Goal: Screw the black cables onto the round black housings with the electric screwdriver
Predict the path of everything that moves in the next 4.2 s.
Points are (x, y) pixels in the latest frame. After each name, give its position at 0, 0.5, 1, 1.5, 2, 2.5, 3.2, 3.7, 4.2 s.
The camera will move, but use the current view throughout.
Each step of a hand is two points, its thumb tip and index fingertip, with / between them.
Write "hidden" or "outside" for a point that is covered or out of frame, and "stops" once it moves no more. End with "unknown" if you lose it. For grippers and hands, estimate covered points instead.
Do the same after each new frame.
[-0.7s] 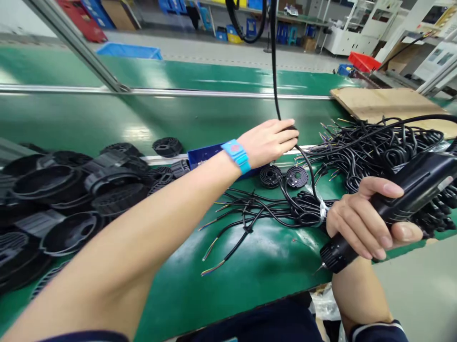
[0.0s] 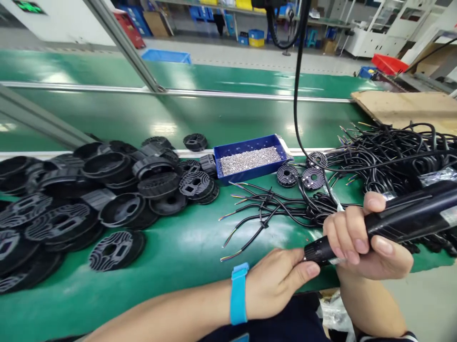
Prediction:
black electric screwdriver: (389, 223) (330, 203) (293, 212) (304, 214) (305, 215) (295, 218) (291, 231) (296, 249) (294, 256)
round black housing: (159, 183) (159, 183) (159, 183) (161, 184) (173, 210) (201, 232) (251, 247) (265, 270) (257, 255)
black cable with coloured wire ends: hidden hidden hidden hidden (268, 197) (260, 205) (268, 223) hidden hidden
left hand: (321, 262)/(300, 276) (257, 194)/(255, 196) (267, 189)/(261, 187) (175, 193)/(159, 180) (184, 218)/(172, 215) (214, 248)/(195, 214) (262, 262)/(248, 229) (273, 295)/(269, 245) (267, 269)/(265, 239)
right hand: (374, 241)/(375, 211) (313, 213)/(310, 190) (279, 228)/(274, 197) (286, 227)/(283, 204) (287, 232)/(283, 212) (285, 238)/(276, 215) (295, 250)/(284, 239) (310, 262)/(300, 260) (312, 267)/(302, 264)

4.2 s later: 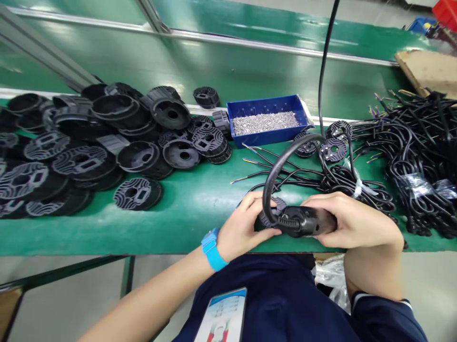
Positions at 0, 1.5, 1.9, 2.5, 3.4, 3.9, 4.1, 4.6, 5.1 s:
black electric screwdriver: (306, 221) (325, 216) (389, 192) (352, 184) (374, 192) (349, 188) (342, 187) (387, 193) (397, 188)
round black housing: (270, 215) (292, 209) (289, 208) stops
black cable with coloured wire ends: hidden (298, 220) (306, 212) (299, 199) hidden hidden hidden hidden (326, 212)
left hand: (277, 230)/(277, 204) (296, 225)/(306, 212) (292, 218)/(298, 196) (288, 218)/(290, 201) (270, 124)/(264, 123) unknown
right hand: (323, 233)/(313, 229) (313, 233)/(317, 224) (400, 186)/(427, 162) (346, 191)/(360, 170) (332, 198)/(336, 177) unknown

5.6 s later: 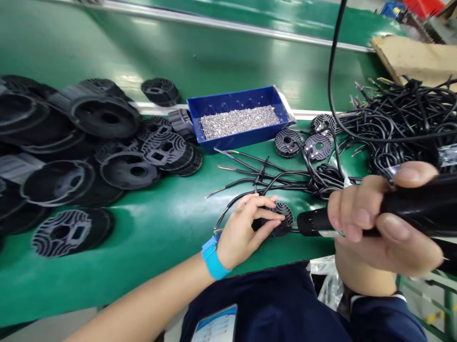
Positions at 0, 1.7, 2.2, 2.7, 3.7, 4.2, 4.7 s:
black electric screwdriver: (393, 214) (318, 232) (319, 230) (320, 229) (384, 232) (374, 227) (359, 216)
round black housing: (278, 219) (274, 218) (273, 219) (271, 220) (263, 231) (268, 222) (265, 221)
black cable with coloured wire ends: (296, 231) (276, 229) (275, 229) (276, 230) (290, 247) (290, 238) (290, 232)
left hand: (277, 219)/(274, 208) (284, 228)/(290, 205) (284, 227)/(290, 208) (287, 228)/(292, 208) unknown
right hand: (368, 211)/(392, 183) (318, 233)/(340, 213) unknown

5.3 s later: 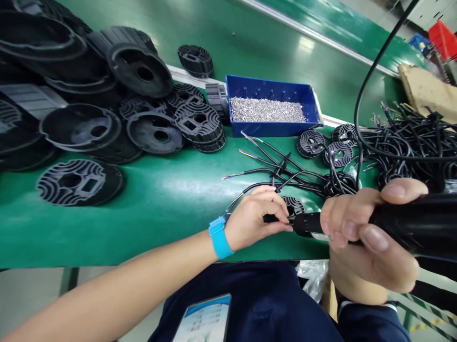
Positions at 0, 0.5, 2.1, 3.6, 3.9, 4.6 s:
black electric screwdriver: (389, 223) (380, 237) hidden (387, 208) (395, 209) outside
left hand: (293, 228)/(287, 226) (291, 235)/(293, 219) (300, 220)/(304, 184) (268, 115)/(260, 105) (255, 119)/(252, 114) (269, 103)/(256, 104)
right hand: (360, 231)/(394, 201) (357, 237)/(396, 214) unknown

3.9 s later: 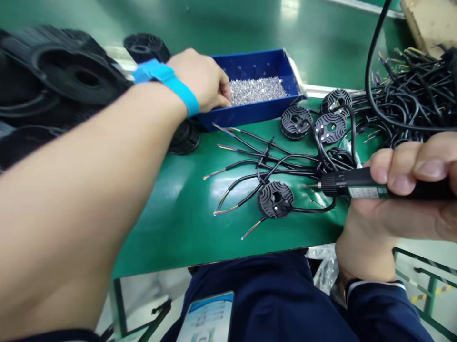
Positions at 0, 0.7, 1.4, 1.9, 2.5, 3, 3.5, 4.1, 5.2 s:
black electric screwdriver: (393, 183) outside hidden hidden outside outside outside hidden hidden
black cable with coloured wire ends: (308, 210) (308, 210) (303, 210) (302, 209) (299, 209) (310, 210) stops
left hand: (231, 106)/(227, 101) (237, 83)/(225, 87) (297, 197)/(294, 198) (293, 206)/(295, 201) (282, 223)/(293, 204) (276, 278)/(290, 274) unknown
right hand: (449, 167)/(456, 174) (455, 176)/outside unknown

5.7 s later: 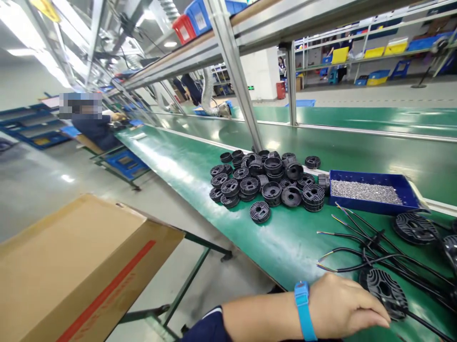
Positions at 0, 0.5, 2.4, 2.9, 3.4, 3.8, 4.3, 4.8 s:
round black housing: (384, 293) (384, 293) (385, 286) (381, 287) (379, 287) (378, 285) stops
black cable with coloured wire ends: (427, 324) (427, 324) (422, 301) (413, 294) (414, 295) (415, 297) (416, 299) hidden
left hand: (391, 333)/(391, 325) (387, 341)/outside (390, 322)/(397, 297) (387, 318)/(393, 300) (385, 315)/(385, 285) (385, 316)/(386, 286) (360, 199)/(360, 198) (354, 192)/(349, 186)

